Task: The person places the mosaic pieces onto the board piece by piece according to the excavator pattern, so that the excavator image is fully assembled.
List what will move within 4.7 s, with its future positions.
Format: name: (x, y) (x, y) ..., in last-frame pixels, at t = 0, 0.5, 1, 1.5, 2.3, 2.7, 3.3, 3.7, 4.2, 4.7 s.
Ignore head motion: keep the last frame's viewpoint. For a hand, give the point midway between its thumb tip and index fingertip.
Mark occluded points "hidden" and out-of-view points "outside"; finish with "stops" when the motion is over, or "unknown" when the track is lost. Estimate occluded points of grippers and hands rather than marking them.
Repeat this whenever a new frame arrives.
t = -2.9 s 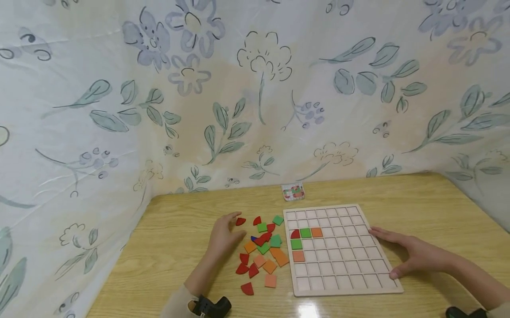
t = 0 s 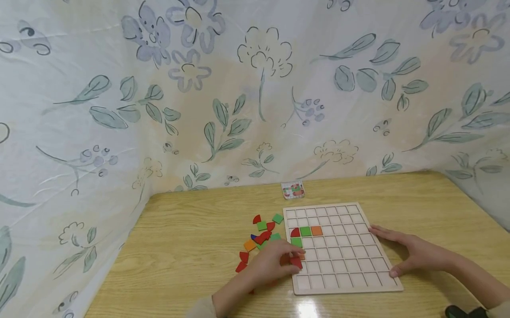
red quarter-circle mosaic piece: (244, 257) (244, 257) (244, 257) (244, 257) (244, 257) (244, 257) (240, 251) (234, 246) stops
left hand: (305, 263) (307, 266) (309, 268) (298, 261) (254, 238) (250, 241) (246, 251) (239, 246) stops

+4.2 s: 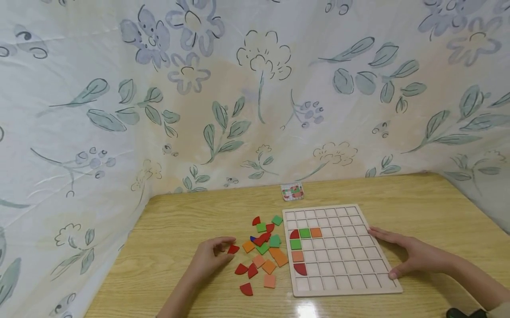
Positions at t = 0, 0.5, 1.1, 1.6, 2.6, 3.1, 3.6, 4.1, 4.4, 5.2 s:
red quarter-circle mosaic piece: (233, 249) (232, 249) (247, 248) (289, 252) (312, 266) stops
left hand: (236, 249) (234, 248) (250, 248) (293, 254) (317, 268) (306, 259) (274, 253) (253, 252) (248, 251) (254, 229)

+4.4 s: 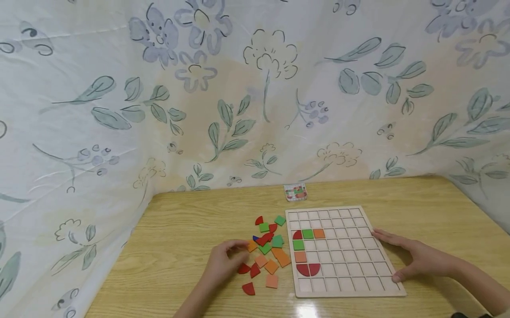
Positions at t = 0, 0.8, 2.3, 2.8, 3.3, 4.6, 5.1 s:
red quarter-circle mosaic piece: (259, 221) (259, 221) (258, 217) (285, 216) (319, 223) (328, 224) (328, 224)
left hand: (251, 250) (257, 229) (262, 218) (290, 216) (325, 224) (303, 221) (256, 233)

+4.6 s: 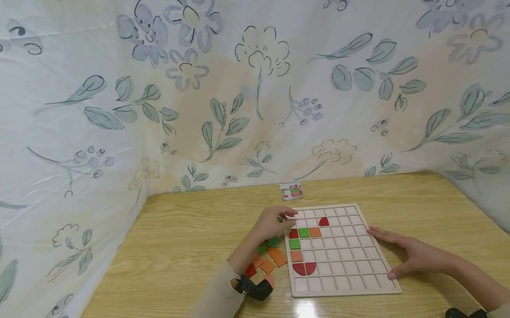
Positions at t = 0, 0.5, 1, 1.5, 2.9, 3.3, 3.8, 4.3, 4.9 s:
orange square mosaic piece: (247, 247) (247, 247) (247, 247) (246, 246) (305, 214) (325, 215) (334, 220) stops
left hand: (299, 219) (252, 233) (249, 247) (247, 245) (308, 215) (329, 216) (337, 222) (331, 217) (271, 218)

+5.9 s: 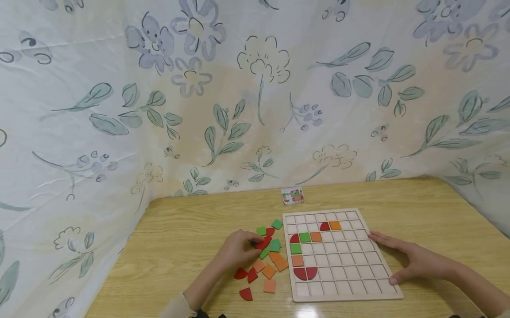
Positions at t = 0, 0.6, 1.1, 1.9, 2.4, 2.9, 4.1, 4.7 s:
red quarter-circle mosaic piece: (260, 246) (260, 244) (258, 243) (256, 242) (258, 237) (283, 232) (339, 226) (346, 225)
left hand: (264, 248) (267, 247) (262, 245) (261, 243) (263, 237) (287, 234) (345, 226) (352, 226)

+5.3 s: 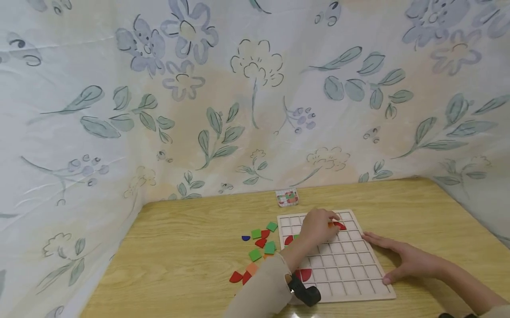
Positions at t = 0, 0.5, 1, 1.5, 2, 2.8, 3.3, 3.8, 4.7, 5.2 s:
red quarter-circle mosaic piece: (261, 243) (261, 243) (261, 243) (261, 242) (259, 242) (260, 242) (260, 241) (258, 235) (303, 237) (329, 233)
left hand: (340, 224) (304, 219) (268, 240) (270, 244) (266, 243) (266, 243) (267, 242) (265, 236) (312, 239) (338, 237)

